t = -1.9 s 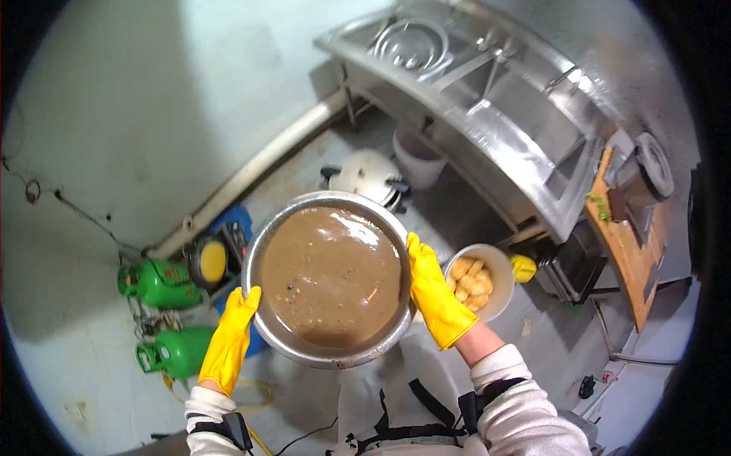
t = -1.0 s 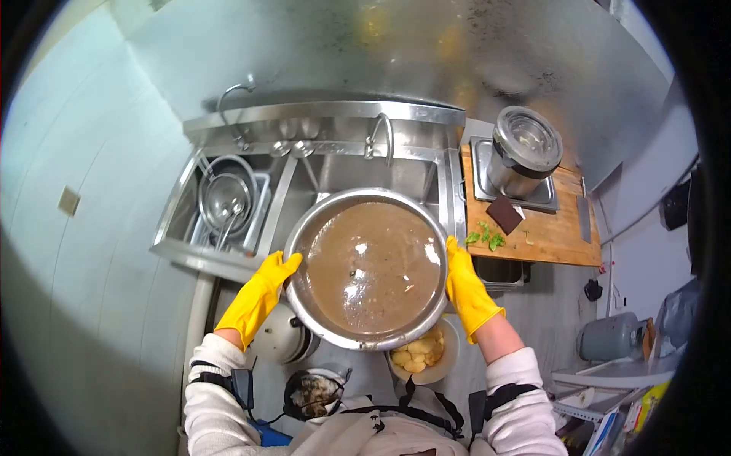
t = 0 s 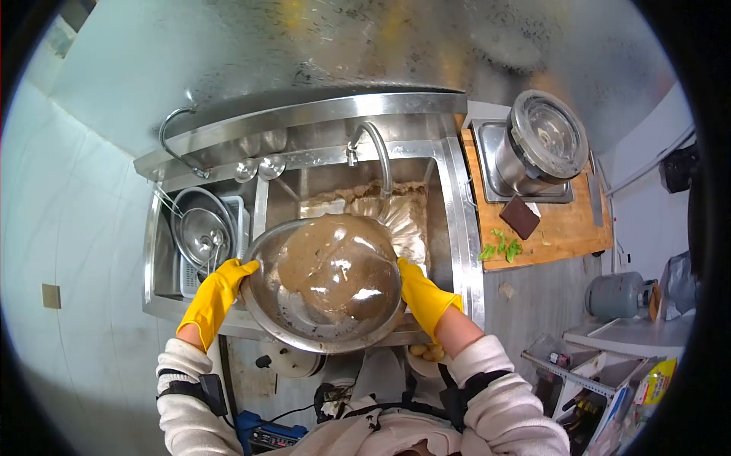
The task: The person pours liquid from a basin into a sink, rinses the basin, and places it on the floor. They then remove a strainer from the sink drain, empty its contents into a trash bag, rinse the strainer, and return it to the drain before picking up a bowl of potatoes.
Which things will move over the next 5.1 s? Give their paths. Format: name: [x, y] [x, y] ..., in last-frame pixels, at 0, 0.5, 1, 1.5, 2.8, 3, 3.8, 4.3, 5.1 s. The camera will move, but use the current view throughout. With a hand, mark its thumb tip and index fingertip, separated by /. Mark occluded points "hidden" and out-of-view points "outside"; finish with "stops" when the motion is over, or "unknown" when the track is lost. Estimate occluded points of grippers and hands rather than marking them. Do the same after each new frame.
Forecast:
large stainless steel basin: [323, 285] [324, 278] [329, 254] [340, 265] [386, 242] [385, 238] [374, 241] [378, 227] [388, 238]
left hand: [257, 262]/[256, 269] [258, 226]/[263, 234] [281, 167]/[282, 176] [272, 208]/[276, 216] [357, 162]/[348, 166] [354, 156]/[347, 165] [323, 240]/[319, 233] [404, 302]/[406, 274] [352, 292]/[342, 283]

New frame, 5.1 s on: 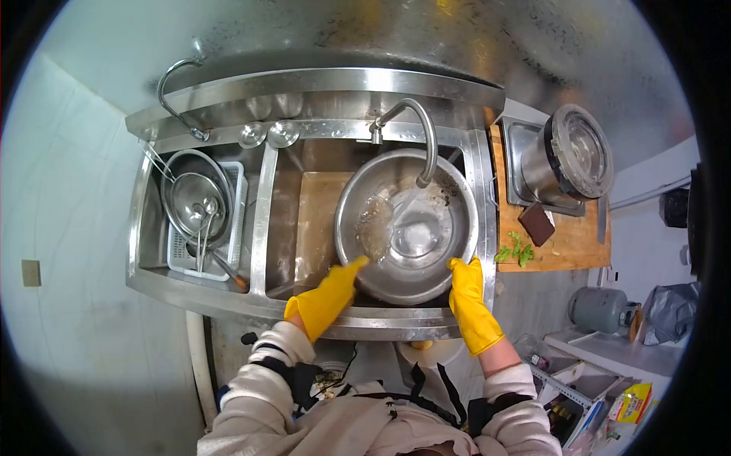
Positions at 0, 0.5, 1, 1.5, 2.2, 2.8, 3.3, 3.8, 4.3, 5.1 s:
large stainless steel basin: [407, 227] [387, 233] [357, 239] [328, 207] [330, 217] [354, 235] [403, 232] [439, 214] [379, 249] [385, 245]
left hand: [362, 281]/[349, 269] [332, 235]/[319, 231] [322, 233]/[297, 214] [295, 225]/[294, 211] [286, 221]/[274, 205] [300, 246]/[290, 229] [349, 262]/[338, 256] [400, 267]/[391, 260] [320, 251]/[302, 244] [317, 224]/[308, 220]
right hand: [452, 262]/[459, 253] [432, 266]/[436, 266] [411, 287]/[414, 287] [430, 242]/[411, 244] [405, 187]/[392, 182] [417, 244]/[416, 240] [454, 231]/[462, 216] [464, 234]/[476, 213] [444, 264]/[444, 256] [446, 263]/[446, 260]

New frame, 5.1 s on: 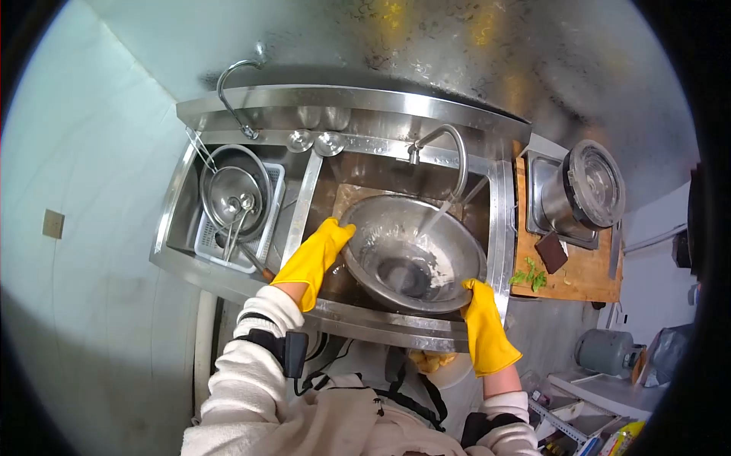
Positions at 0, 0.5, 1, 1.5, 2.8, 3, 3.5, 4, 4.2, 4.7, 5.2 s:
large stainless steel basin: [412, 254] [377, 248] [346, 209] [339, 217] [342, 188] [345, 172] [325, 185] [320, 187] [312, 192] [321, 187] [325, 187]
left hand: [353, 227]/[344, 224] [358, 238]/[341, 216] [317, 231]/[316, 223] [325, 230]/[316, 220] [315, 200]/[310, 193] [314, 188]/[308, 178] [283, 192]/[273, 184] [277, 193]/[265, 182] [269, 198]/[244, 182] [277, 191]/[266, 181] [285, 191]/[275, 183]
right hand: [466, 277]/[465, 274] [423, 279]/[418, 284] [442, 224]/[433, 214] [393, 168]/[402, 158] [414, 261]/[420, 260] [413, 259]/[415, 256] [389, 248]/[390, 251] [391, 247]/[391, 244] [397, 238]/[402, 237] [405, 241]/[411, 226] [407, 239]/[412, 221]

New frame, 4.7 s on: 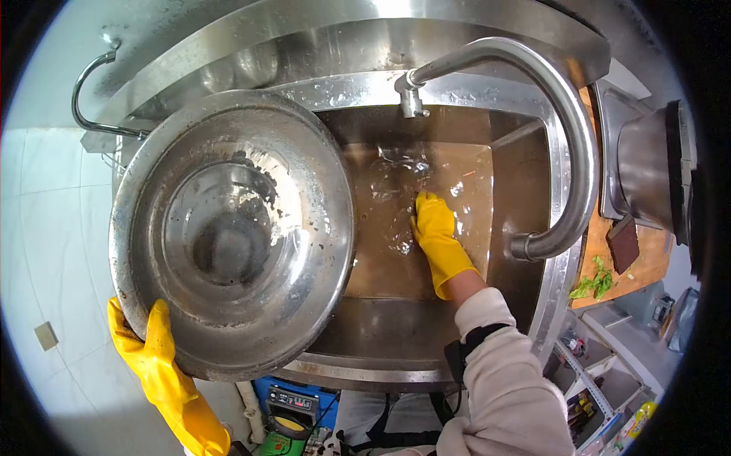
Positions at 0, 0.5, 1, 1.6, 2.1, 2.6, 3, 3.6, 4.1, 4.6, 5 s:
large stainless steel basin: [232, 236] [240, 232] [234, 238] [309, 283] [213, 333] [211, 438] [288, 448] [325, 418] [312, 368] [305, 366] [298, 370]
left hand: [155, 303]/[134, 289] [164, 299]/[145, 290] [179, 294]/[166, 293] [265, 379]/[258, 380] [193, 402]/[177, 389] outside outside [345, 439]/[345, 434] [323, 381]/[323, 384] [313, 386]/[313, 382] [212, 398]/[212, 396]
right hand: [416, 219]/[421, 195] [417, 209]/[421, 181] [401, 217]/[392, 197] [413, 253]/[413, 240] [419, 272]/[423, 254] [416, 275]/[429, 262] [403, 275]/[416, 259] [354, 273]/[368, 265] [406, 221]/[423, 206] [403, 273]/[417, 252] [407, 287]/[415, 282]

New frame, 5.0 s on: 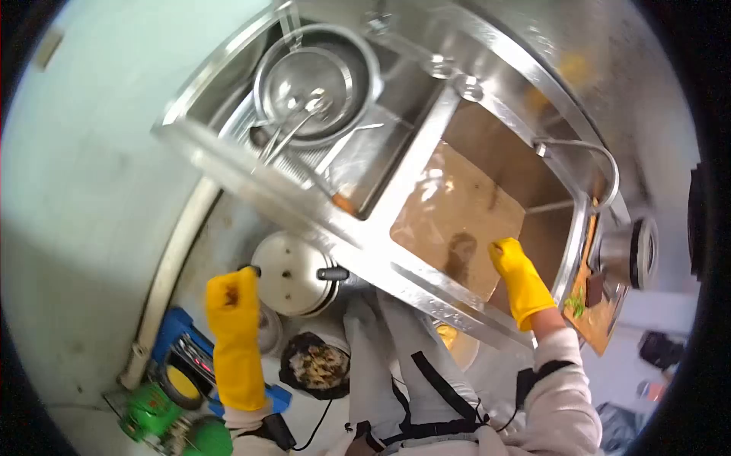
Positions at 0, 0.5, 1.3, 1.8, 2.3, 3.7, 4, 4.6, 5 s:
left hand: [249, 274]/[244, 273] [458, 235]/[456, 232] [450, 233]/[447, 233] [453, 232]/[452, 230] [454, 233]/[451, 233] [454, 230]/[453, 230] [453, 208]/[456, 200] [442, 216]/[448, 196] [448, 223]/[453, 207]
right hand: [492, 248]/[493, 249] [467, 231]/[465, 233] [456, 234]/[455, 238] [461, 231]/[460, 235] [481, 213]/[483, 206] [461, 231]/[462, 231] [459, 226]/[460, 227] [467, 217]/[466, 223] [470, 215]/[468, 219]

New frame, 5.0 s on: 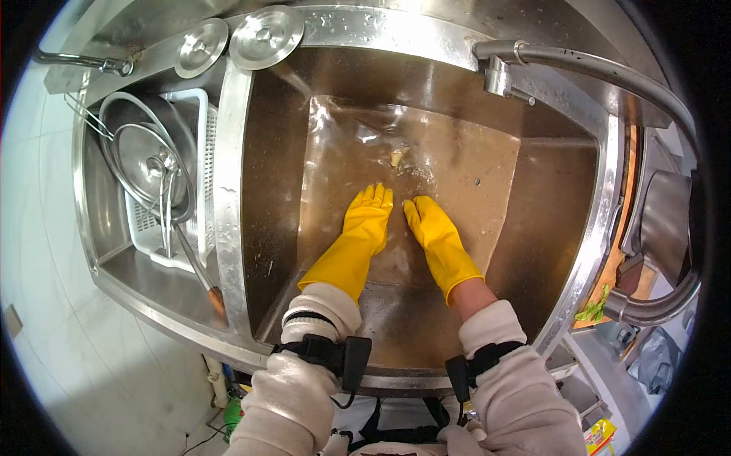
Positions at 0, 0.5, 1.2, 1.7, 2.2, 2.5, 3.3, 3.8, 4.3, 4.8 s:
small pale food scrap: [397, 156] [397, 156] [409, 181] [414, 192] hidden hidden hidden [403, 199] stops
left hand: [383, 220]/[387, 190] [386, 207]/[389, 179] [399, 183]/[417, 152] [409, 185]/[413, 182] [382, 195]/[395, 179] [383, 202]/[397, 184] [381, 209]/[398, 189] [382, 209]/[396, 183] stops

